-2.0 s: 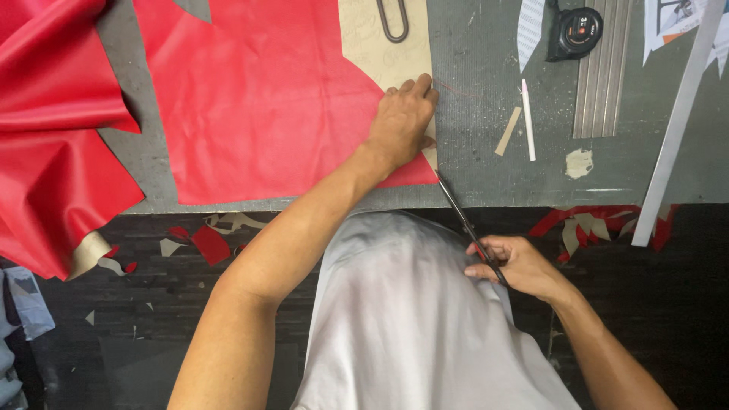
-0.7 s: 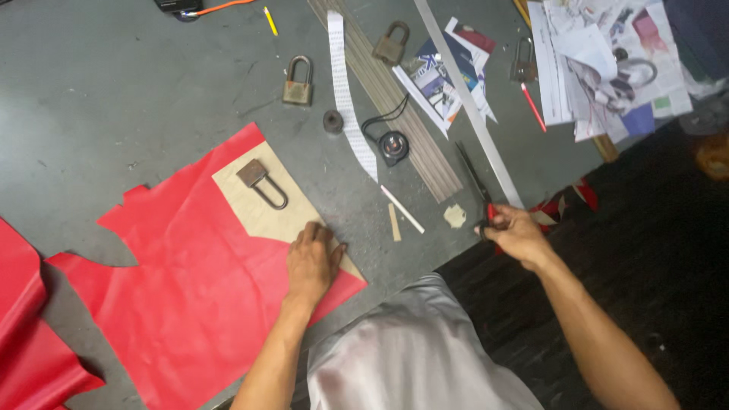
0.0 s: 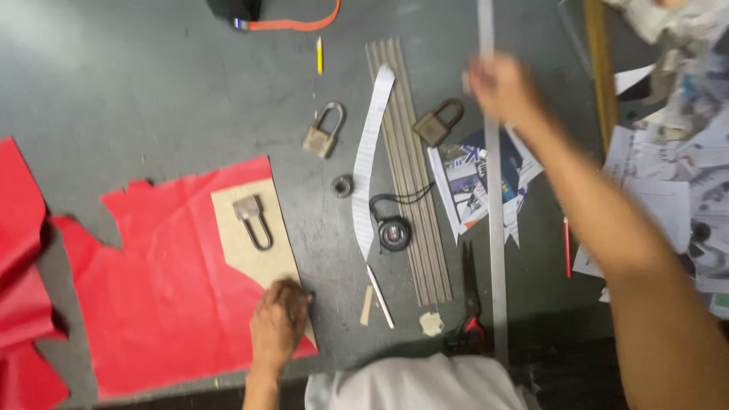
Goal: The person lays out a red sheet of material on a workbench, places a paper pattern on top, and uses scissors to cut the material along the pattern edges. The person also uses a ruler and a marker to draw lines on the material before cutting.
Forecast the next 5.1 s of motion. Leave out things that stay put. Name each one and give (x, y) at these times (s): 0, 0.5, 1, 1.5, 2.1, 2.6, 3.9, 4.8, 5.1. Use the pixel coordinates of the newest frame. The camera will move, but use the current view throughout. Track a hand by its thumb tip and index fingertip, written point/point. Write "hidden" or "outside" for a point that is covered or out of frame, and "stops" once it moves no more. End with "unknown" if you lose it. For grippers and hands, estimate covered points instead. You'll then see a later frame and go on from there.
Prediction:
red and black scissors: (472, 307) (472, 307) (472, 307) (472, 307) (472, 307) (472, 307) (479, 309) (360, 390) (352, 389)
long metal ruler: (493, 171) (493, 171) (493, 171) (492, 195) (509, 180) (490, 182) (394, 340) stops
printed magazine paper cutout: hidden (443, 22) (482, 173) (474, 184) stops
left hand: (308, 298)/(299, 295) (309, 305)/(301, 302) (307, 300)/(298, 301) (306, 302)/(300, 297) (305, 307)/(303, 297) (297, 316)/(303, 296) (300, 313)/(302, 299) (311, 329)/(300, 296) (311, 329)/(300, 296)
right hand: (468, 80)/(476, 66) (462, 12)/(460, 28) (494, 207)/(491, 191) (494, 348)/(509, 339) (527, 354)/(542, 334) (491, 336)/(505, 316) (468, 332)/(502, 299) outside outside

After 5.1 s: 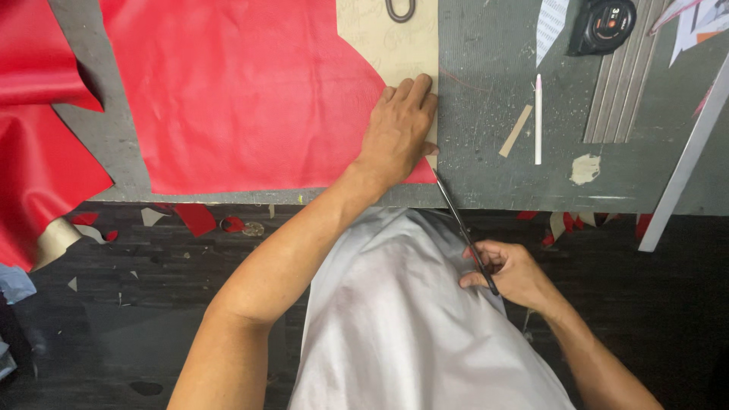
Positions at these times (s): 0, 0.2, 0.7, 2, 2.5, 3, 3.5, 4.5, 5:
red and black scissors: (465, 230) (463, 232) (462, 234) (464, 224) (455, 213) (449, 198) (443, 185) (421, 145) (419, 136)
left hand: (430, 154)/(430, 106) (431, 155)/(431, 107) (430, 152)/(429, 107) (425, 108)/(431, 104) (429, 97)/(436, 90) (426, 98)/(437, 91) (424, 111)/(437, 86) (470, 117)/(452, 95) (470, 115)/(454, 94)
right hand: (462, 285)/(465, 259) (459, 284)/(465, 261) (455, 283)/(462, 263) (457, 273)/(463, 258) (449, 263)/(457, 248) (444, 249)/(451, 235) (440, 234)/(447, 221) (435, 216)/(437, 203) (436, 205)/(442, 201)

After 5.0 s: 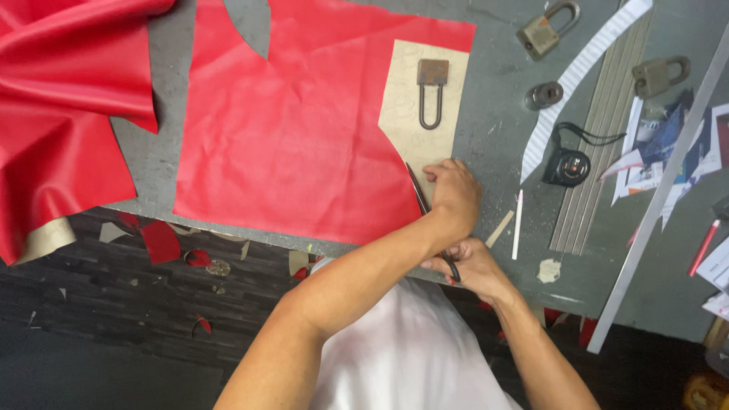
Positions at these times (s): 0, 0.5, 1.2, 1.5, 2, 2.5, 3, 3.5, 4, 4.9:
red and black scissors: (423, 203) (424, 205) (417, 198) (439, 226) (427, 202) (425, 195) (426, 190) (425, 186) (437, 202) (373, 195)
notched red leather sheet: (308, 125) (308, 125) (308, 125) (308, 125) (308, 125) (308, 125) (308, 125) (308, 125) (308, 125) (284, 85)
left hand: (459, 196)/(448, 176) (457, 197)/(446, 174) (453, 215)/(446, 183) (437, 170)/(441, 160) (377, 184)/(385, 119) (378, 186)/(386, 121) (379, 186)/(387, 121) (379, 188)/(390, 121) (390, 187)/(407, 139) (319, 158)/(332, 146)
right hand: (423, 263)/(427, 260) (427, 259)/(433, 257) (429, 252)/(438, 247) (429, 251)/(432, 243) (431, 245)/(432, 237) (431, 239)/(433, 229) (430, 231)/(431, 223) (431, 229)/(434, 217) (439, 246)/(447, 237) (348, 232)/(357, 228)

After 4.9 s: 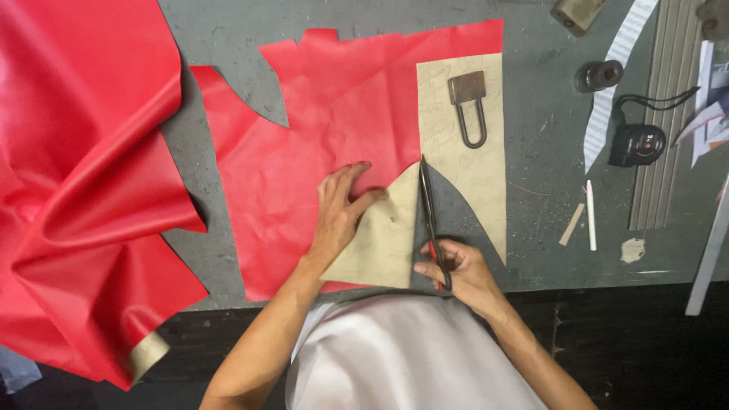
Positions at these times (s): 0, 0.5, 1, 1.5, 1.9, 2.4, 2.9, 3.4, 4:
red and black scissors: (431, 222) (425, 218) (421, 198) (418, 171) (415, 151) (417, 129) (415, 98) (581, 67) (606, 13)
left hand: (371, 207)/(382, 193) (369, 206)/(383, 193) (366, 204)/(380, 192) (363, 204)/(377, 192) (363, 203)/(376, 190) (362, 205)/(378, 190) (363, 206)/(378, 192) (413, 157)/(414, 136) (487, 74)/(460, 47)
right hand: (417, 269)/(422, 258) (406, 259)/(414, 251) (400, 240)/(408, 232) (396, 215)/(403, 212) (393, 192)/(400, 191) (393, 169)/(400, 171) (395, 140)/(401, 145) (599, 127)/(603, 91) (655, 56)/(639, 28)

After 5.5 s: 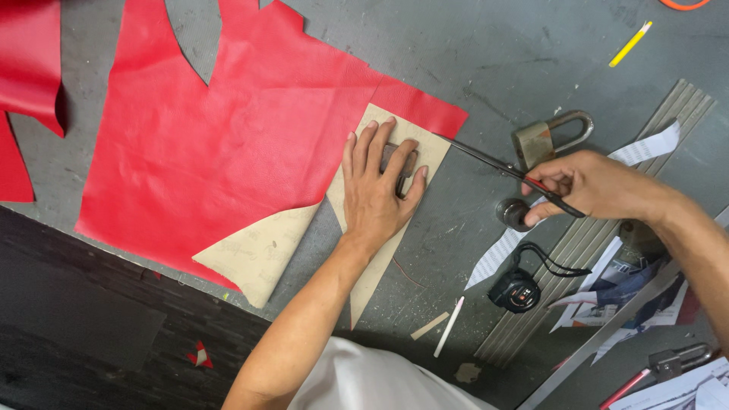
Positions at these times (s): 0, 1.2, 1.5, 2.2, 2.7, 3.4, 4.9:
red and black scissors: (510, 171) (473, 161) (460, 156) (454, 139) (461, 142) (426, 170) outside
small red and beige leather strip: hidden hidden hidden hidden hidden (423, 110) (435, 97)
left hand: (423, 170)/(413, 145) (422, 169)/(401, 136) (422, 169)/(402, 138) (423, 169)/(400, 137) (425, 172)/(401, 138) (423, 174)/(400, 141) (436, 158)/(433, 123)
right hand: (523, 221)/(525, 199) (496, 214)/(504, 188) (484, 210)/(493, 182) (473, 201)/(484, 172) (468, 197)/(477, 172) (472, 197)/(476, 173) (434, 373)/(441, 353)

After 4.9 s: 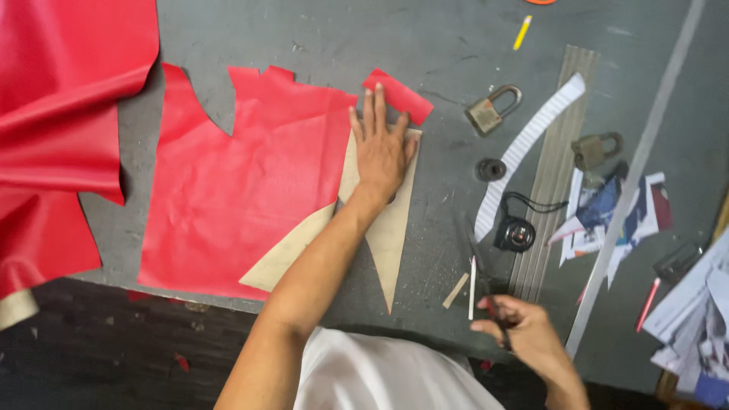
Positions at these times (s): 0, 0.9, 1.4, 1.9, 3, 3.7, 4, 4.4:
red and black scissors: (485, 282) (466, 259) (459, 245) (451, 228) stops
rusty long-shackle padlock: (392, 153) (392, 153) (428, 154) (447, 154) stops
pointed beige and red pattern piece: (387, 207) (387, 207) (387, 207) (375, 173) (340, 173) stops
small red and beige leather strip: (399, 97) (421, 265) stops
white marking pencil: (472, 288) (472, 288) (472, 288) (472, 288) (427, 223) (403, 217) stops
left hand: (414, 137)/(403, 113) (382, 220)/(381, 192) (422, 169)/(415, 132) (404, 214)/(396, 187) (355, 201)/(363, 176) (381, 230)/(370, 168) (380, 230)/(371, 166) (377, 237)/(371, 167)
right hand: (476, 325)/(478, 308) (438, 297)/(471, 276) (430, 297)/(461, 278) (477, 269)/(493, 265) (418, 233)/(417, 210) (389, 206)/(391, 193) (387, 206)/(390, 198) (387, 208)/(385, 203)

